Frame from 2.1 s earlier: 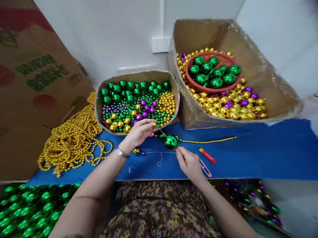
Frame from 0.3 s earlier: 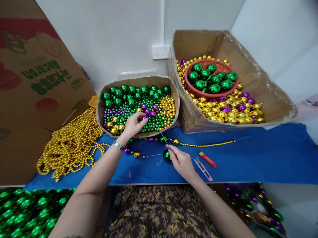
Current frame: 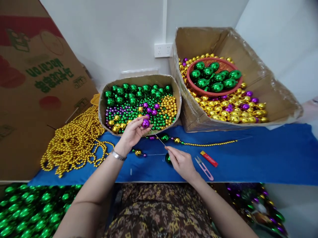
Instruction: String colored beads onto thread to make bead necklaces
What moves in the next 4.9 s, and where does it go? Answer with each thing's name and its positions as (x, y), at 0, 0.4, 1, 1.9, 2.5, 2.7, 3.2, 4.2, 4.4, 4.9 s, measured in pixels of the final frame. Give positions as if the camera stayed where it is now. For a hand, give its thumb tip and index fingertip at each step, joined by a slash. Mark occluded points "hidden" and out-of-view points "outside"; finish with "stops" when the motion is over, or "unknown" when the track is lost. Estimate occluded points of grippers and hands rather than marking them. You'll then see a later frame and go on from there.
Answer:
medium purple bead: (146, 123) (149, 126) (158, 137) (164, 144) (164, 145) (162, 145) (163, 144) stops
small green bead: hidden hidden hidden hidden (147, 125) (148, 126) (152, 130) (160, 136) stops
medium gold bead: hidden hidden (140, 119) (140, 119) (140, 119) (140, 119) (140, 119) (141, 119) (146, 117) (147, 122)
left hand: (145, 120)/(148, 117) (150, 125)/(149, 120) (158, 138)/(159, 130) (142, 112)/(143, 111) (146, 122)/(148, 122) (147, 122)/(147, 124) (151, 128)/(150, 128) (146, 121)/(145, 117) (145, 116)/(145, 113) (144, 119)/(147, 115)

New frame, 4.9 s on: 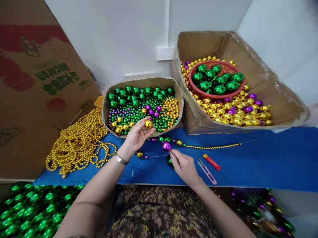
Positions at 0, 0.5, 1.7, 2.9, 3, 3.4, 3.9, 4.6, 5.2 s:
long beading needle: (161, 139) (158, 138) (166, 143) (161, 143) (160, 143) (159, 143) (163, 140) (184, 153) (183, 144)
medium purple bead: (166, 147) (165, 148) (170, 149) (166, 149) (165, 149) (166, 149) (169, 147) (171, 154) (173, 162)
small green bead: (161, 139) (160, 141) (167, 143) (162, 143) (161, 143) (160, 143) (163, 141) hidden hidden
medium gold bead: (149, 124) (149, 126) (163, 137) (154, 138) (153, 138) (153, 139) (156, 137) (183, 157) (176, 155)
small purple bead: hidden hidden hidden hidden hidden (143, 130) (149, 132) hidden hidden
left hand: (146, 121)/(149, 117) (143, 120)/(151, 126) (140, 120)/(142, 118) (129, 111)/(129, 108) (133, 111)/(134, 109) (144, 128)/(144, 127) (151, 131)/(150, 128) (185, 153)/(186, 154) (182, 142)/(184, 142)
right hand: (172, 154)/(167, 152) (171, 155)/(167, 153) (171, 151)/(172, 145) (169, 151)/(169, 146) (169, 151)/(169, 146) (170, 152)/(170, 146) (175, 151)/(174, 145) (190, 162)/(184, 154) (180, 149)/(175, 143)

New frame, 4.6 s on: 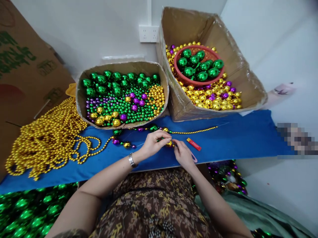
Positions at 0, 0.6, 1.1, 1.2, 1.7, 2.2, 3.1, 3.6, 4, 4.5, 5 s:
long beading needle: (170, 139) (169, 130) (173, 124) (177, 119) (257, 100) (251, 106) (240, 98) (213, 107) (179, 112) (153, 125) (147, 134)
partly strung bead necklace: (127, 145) (127, 145) (127, 145) (127, 145) (139, 149) (129, 145) (122, 150) (118, 155) (125, 152) stops
large green bead: hidden hidden (165, 140) hidden hidden hidden (105, 154) stops
medium purple bead: (157, 141) (159, 148) (166, 146) (167, 146) (153, 147) (144, 147) hidden hidden (126, 152) stops
medium gold bead: (169, 143) (162, 141) (169, 145) (170, 146) (152, 146) (139, 146) stops
small purple bead: hidden hidden hidden (174, 143) (169, 145) (145, 147) stops
large green bead: hidden hidden hidden hidden hidden hidden hidden hidden hidden (126, 103) (133, 116)
left hand: (171, 139)/(172, 140) (168, 128)/(170, 128) (173, 146)/(176, 134) (176, 152)/(178, 147) (167, 149)/(166, 143) (135, 148)/(139, 146) (147, 147)/(152, 144) (150, 145)/(150, 142) (122, 92)/(119, 86) (120, 94)/(125, 96) (127, 108)/(133, 112)
right hand: (175, 147)/(171, 140) (166, 136)/(162, 131) (173, 135)/(171, 135) (177, 134)/(173, 134) (238, 118)/(233, 121) (237, 116)/(232, 119) (224, 114)/(222, 115) (206, 118)/(204, 119) (179, 129)/(176, 129) (160, 139)/(156, 137) (159, 145)/(155, 144)

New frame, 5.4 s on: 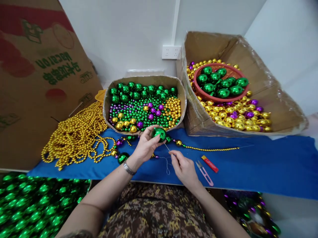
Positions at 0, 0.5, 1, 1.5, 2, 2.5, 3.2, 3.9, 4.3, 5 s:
long beading needle: (166, 147) (167, 152) (175, 134) (174, 134) (170, 137) (176, 153) (182, 138) (280, 137) (229, 137) (176, 137)
partly strung bead necklace: (130, 159) (130, 159) (130, 159) (130, 159) (130, 159) (130, 159) (130, 159) (138, 159) (136, 161) (136, 161)
large green bead: (160, 136) (160, 142) (180, 144) (179, 144) (176, 145) (173, 149) (164, 154) stops
small gold bead: hidden hidden hidden hidden (165, 128) (168, 141) (171, 148) (173, 153) stops
left hand: (160, 135)/(158, 127) (161, 143)/(159, 134) (169, 125)/(171, 123) (171, 119)/(173, 118) (165, 127)/(167, 125) (170, 142)/(170, 139) (177, 147)/(181, 139) (166, 157)/(162, 153) (162, 132)/(161, 131) (150, 119)/(152, 114)
right hand: (173, 155)/(168, 153) (172, 158)/(168, 156) (184, 154)/(182, 154) (184, 155)/(181, 154) (183, 155)/(179, 154) (179, 157)/(176, 156) (181, 149)/(177, 149) (264, 139)/(256, 143) (208, 146)/(202, 143) (184, 151)/(179, 149)

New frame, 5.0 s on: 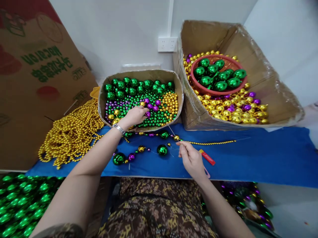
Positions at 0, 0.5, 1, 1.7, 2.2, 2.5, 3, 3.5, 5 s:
long beading needle: (172, 132) (170, 133) (164, 138) (166, 137) (166, 137) (167, 137) (199, 123) (189, 133) (161, 143)
medium purple bead: (148, 114) (154, 109) (153, 120) (153, 124) (152, 125) (153, 126) (201, 182) hidden hidden
medium purple bead: (137, 121) (137, 121) (137, 121) (137, 121) (137, 121) (137, 121) (137, 121) (137, 121) (148, 127)
left hand: (147, 116)/(148, 110) (157, 113)/(158, 111) (148, 111)/(156, 119) (150, 114)/(152, 122) (150, 115)/(152, 123) (153, 117)/(156, 120) (207, 193)/(207, 180) (174, 150)/(175, 150) (147, 121)/(146, 126)
right hand: (181, 146)/(176, 144) (178, 147)/(174, 145) (173, 150)/(169, 149) (175, 150)/(171, 149) (176, 150)/(172, 149) (178, 150)/(174, 149) (210, 141)/(204, 140) (201, 150)/(195, 149) (172, 155)/(167, 154)

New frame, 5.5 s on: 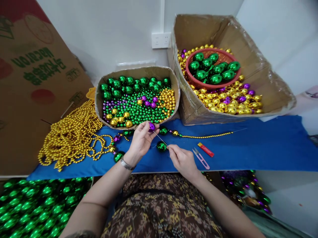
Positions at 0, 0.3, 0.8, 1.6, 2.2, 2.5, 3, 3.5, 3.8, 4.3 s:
long beading needle: (161, 139) (162, 140) (164, 131) (161, 131) (165, 129) (165, 129) (164, 129) (162, 130) (160, 129) (163, 130)
medium purple bead: (151, 127) (153, 131) (171, 138) (169, 139) (171, 138) (171, 137) (170, 138) (169, 137) (167, 136) (169, 137)
small green bead: hidden hidden hidden (153, 120) (166, 131) (167, 131) (165, 131) (163, 131) (161, 131) (164, 131)
medium gold bead: (140, 102) (140, 102) (140, 102) (140, 102) (140, 102) (140, 102) (140, 102) (142, 101) (149, 113) (153, 119)
left hand: (149, 122)/(150, 124) (152, 127)/(152, 126) (148, 115)/(150, 111) (152, 119)/(152, 119) (146, 111)/(145, 110) (128, 103)/(130, 102) (130, 106)/(131, 104) (147, 102)/(147, 98) (144, 104)/(154, 113) (149, 110)/(158, 118)
right hand: (171, 149)/(167, 148) (171, 149)/(167, 149) (176, 145)/(173, 145) (175, 146)/(171, 146) (178, 145)/(175, 143) (178, 144)/(175, 143) (176, 143)/(173, 143) (175, 142)/(171, 143) (173, 143)/(169, 142) (175, 143)/(172, 142)

